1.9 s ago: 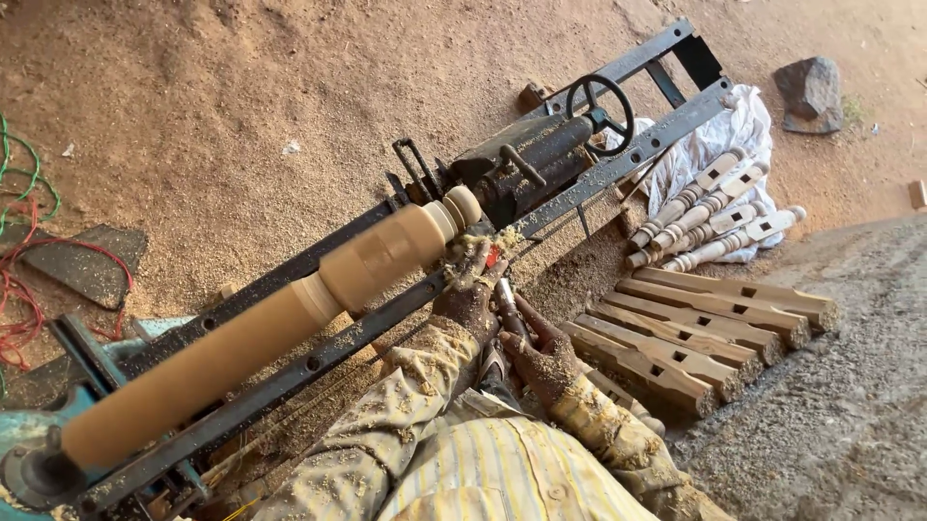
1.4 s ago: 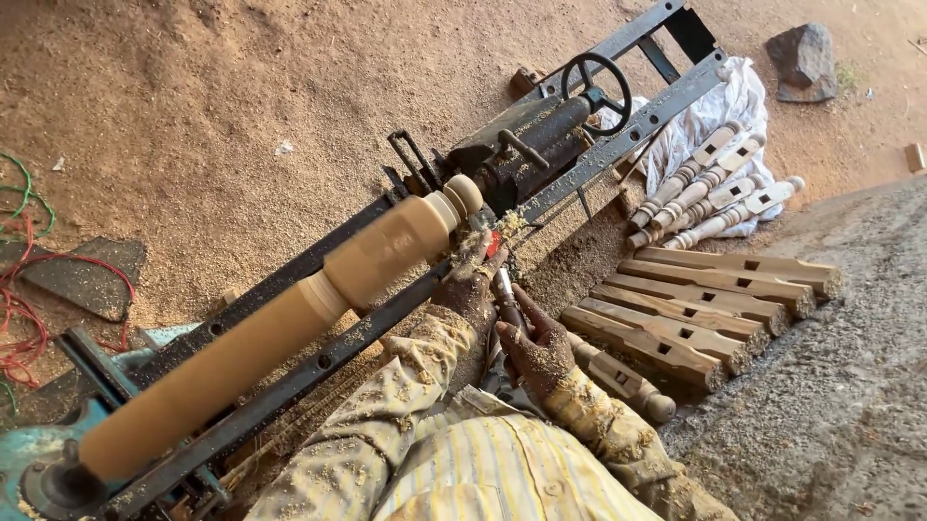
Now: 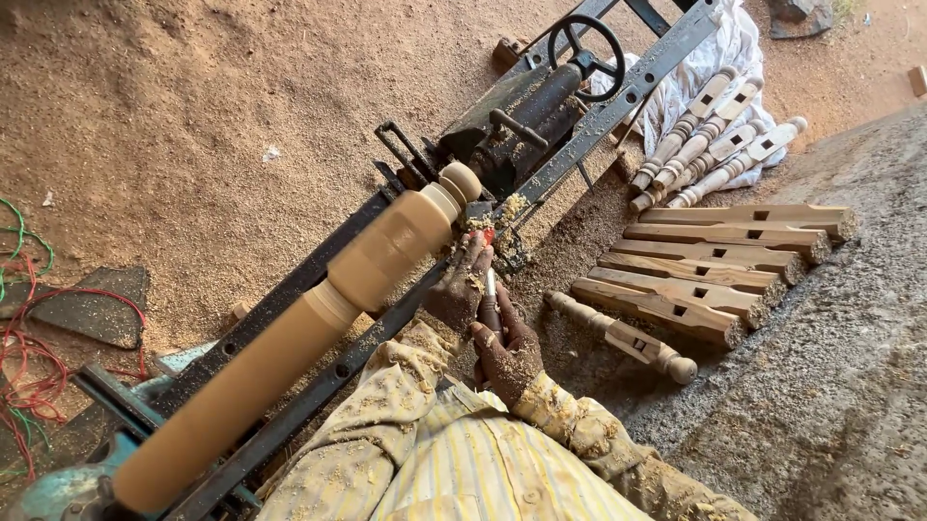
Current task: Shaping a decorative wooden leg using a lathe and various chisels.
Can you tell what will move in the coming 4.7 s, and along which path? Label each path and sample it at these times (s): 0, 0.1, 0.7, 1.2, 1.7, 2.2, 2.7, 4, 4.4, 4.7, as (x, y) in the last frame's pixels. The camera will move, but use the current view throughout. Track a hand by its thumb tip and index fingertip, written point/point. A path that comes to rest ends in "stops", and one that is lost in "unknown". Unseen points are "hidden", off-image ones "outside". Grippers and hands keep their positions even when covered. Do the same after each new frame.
wide flat chisel with red band: (490, 281) (489, 280) (487, 278) (487, 276) (492, 280) (506, 269) (521, 267) (532, 228) (546, 213) (552, 206)
left hand: (440, 312)/(446, 291) (438, 311)/(444, 291) (431, 311)/(435, 292) (476, 260)/(479, 240) (487, 263)/(489, 245) (497, 267)/(496, 245) (510, 259)/(503, 237) (519, 233)/(501, 212) (533, 223)/(524, 197) (546, 219)/(525, 193)
right hand: (476, 330)/(495, 284) (476, 329)/(494, 282) (473, 327)/(492, 281) (474, 324)/(488, 282) (480, 326)/(496, 285) (506, 316)/(514, 276) (546, 306)/(536, 272) (575, 258)/(543, 236) (590, 241)/(553, 222) (620, 213)/(565, 203)

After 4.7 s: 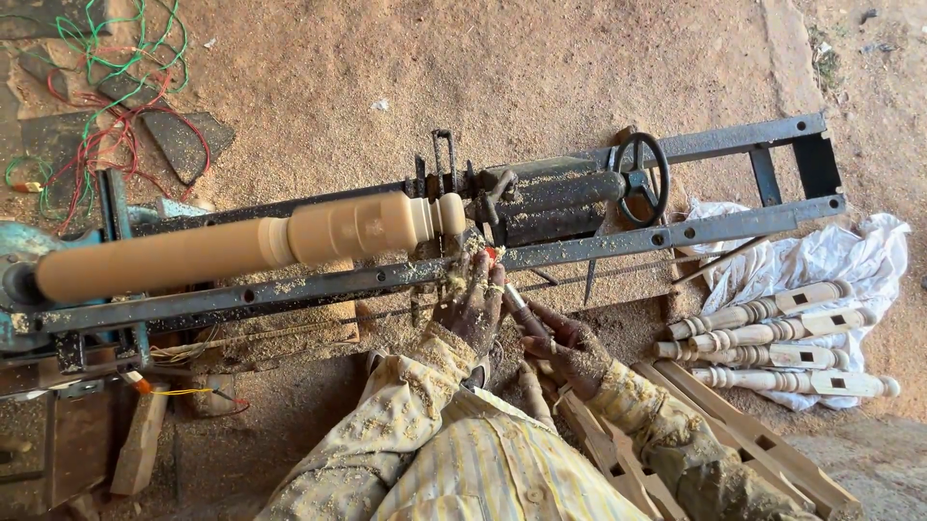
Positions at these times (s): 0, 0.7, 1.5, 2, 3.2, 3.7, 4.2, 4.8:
wide flat chisel with red band: (510, 294) (529, 275) (538, 245) (531, 234) (516, 245) (512, 251) (496, 259) (427, 303)
left hand: (505, 301)/(498, 267) (512, 263)/(496, 242) (540, 263)/(538, 228) (541, 263)/(537, 230) (478, 299)/(477, 278) (468, 307)/(468, 290) (463, 316)/(465, 304) (467, 389)/(469, 374)
right hand: (547, 345)/(524, 300) (553, 313)/(537, 275) (570, 269)/(560, 264) (609, 246)/(605, 242) (554, 275)/(550, 257) (550, 289)/(549, 278) (537, 303)/(535, 283) (495, 343)/(502, 321)

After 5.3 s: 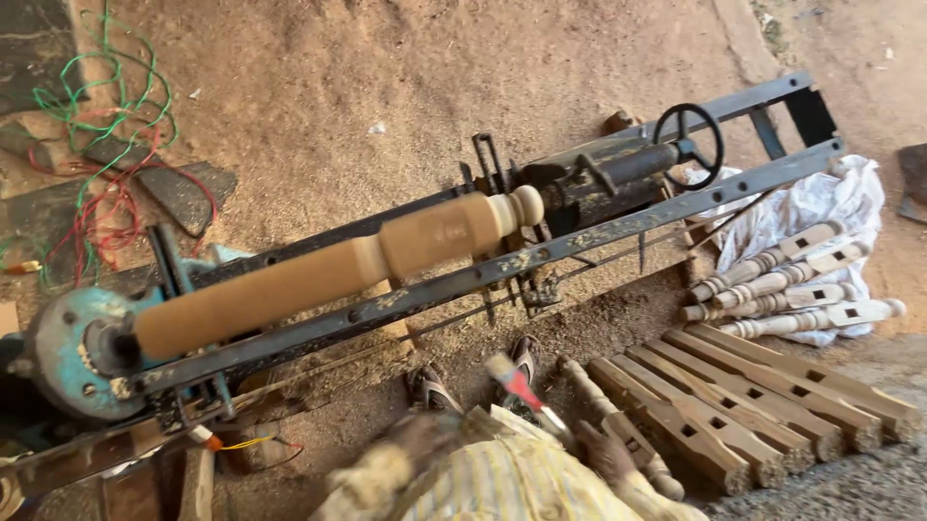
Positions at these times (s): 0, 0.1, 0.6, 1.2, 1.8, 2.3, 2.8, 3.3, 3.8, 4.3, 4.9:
wide flat chisel with red band: (533, 402) (509, 395) (333, 252) (342, 227) stops
wooden-handled gouge: hidden hidden hidden hidden (592, 357) (586, 290) (589, 289) (587, 287) (587, 285) (586, 275) (574, 301)
left hand: (460, 435)/(462, 438) (410, 455)/(398, 442) unknown
right hand: (572, 427)/(569, 408) (549, 408)/(541, 406) (401, 333)/(400, 317) (498, 281)/(504, 253) (598, 397)/(592, 379) (611, 333)/(605, 300) (614, 325)/(608, 294) (614, 324)/(606, 293) (618, 317)/(609, 289) (625, 303)/(611, 278) (573, 347)/(584, 313)

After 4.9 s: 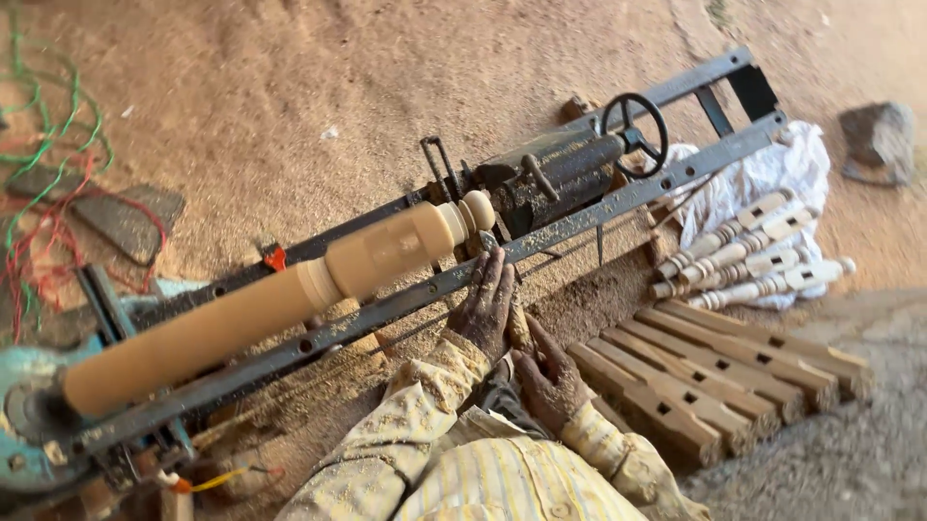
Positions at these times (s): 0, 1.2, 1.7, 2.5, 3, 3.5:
wooden-handled gouge: (514, 310) (516, 312) (530, 301) (520, 306) (515, 293) (527, 271)
left hand: (505, 301)/(508, 263) (468, 273)/(494, 257) (526, 288)/(519, 253) (517, 295)/(527, 248) (508, 278)/(518, 237) (549, 287)/(522, 221)
right hand: (516, 357)/(526, 320) (517, 350)/(524, 316) (561, 335)/(554, 301) (571, 330)/(548, 321) (581, 307)/(559, 287) (606, 268)/(577, 255)

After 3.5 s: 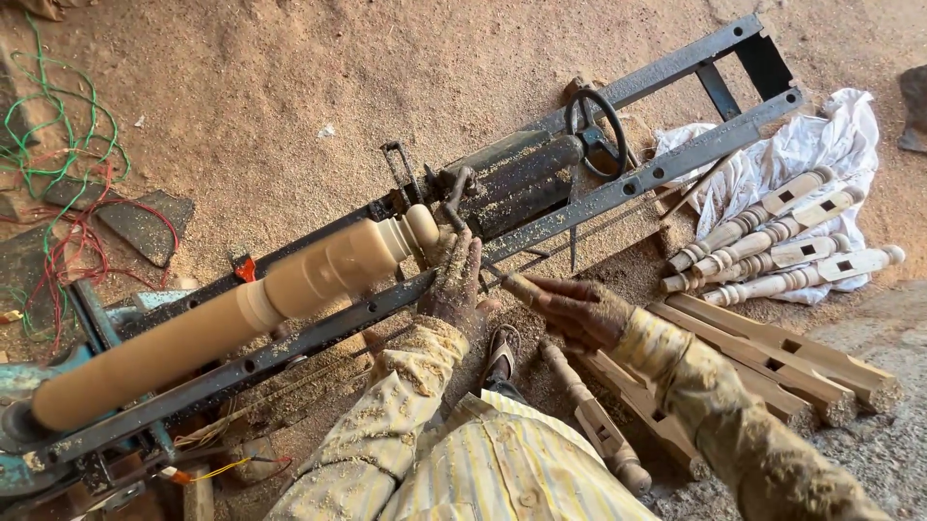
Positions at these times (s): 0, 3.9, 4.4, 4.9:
wooden-handled gouge: (507, 279) (268, 257) stops
thin dark metal chisel: (572, 249) (572, 249) (572, 249) (579, 267)
right hand: (542, 297)/(523, 278) (463, 350)/(463, 344) (607, 247)/(618, 252) (582, 282)/(571, 286)

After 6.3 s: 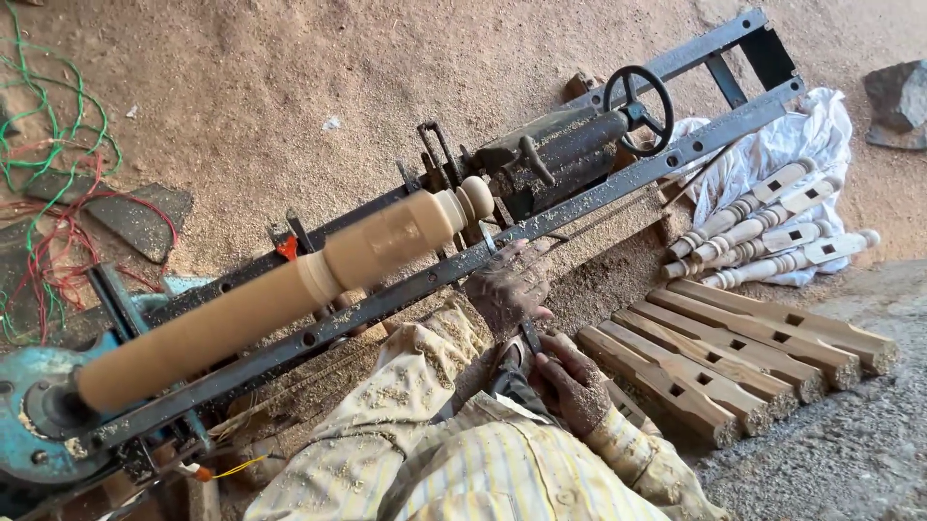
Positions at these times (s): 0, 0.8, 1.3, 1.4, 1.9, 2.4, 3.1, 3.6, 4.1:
thin dark metal chisel: (524, 323) (522, 289) (524, 286) (523, 285) (513, 308) (502, 308) (504, 314) (550, 312) (582, 310)
left hand: (547, 319)/(540, 277) (544, 302)/(541, 270) (549, 292)/(536, 268) (549, 291)/(533, 269) (531, 295)/(513, 272) (512, 317)/(503, 289) (521, 329)/(526, 297) (510, 398)/(507, 361) (397, 483)/(384, 484)
right hand: (541, 358)/(528, 342) (548, 357)/(538, 311) (547, 349)/(538, 308) (547, 348)/(538, 308) (544, 367)/(532, 324) (533, 365)/(520, 325) (536, 369)/(524, 330) (606, 410)/(612, 399) (611, 351)/(610, 350)

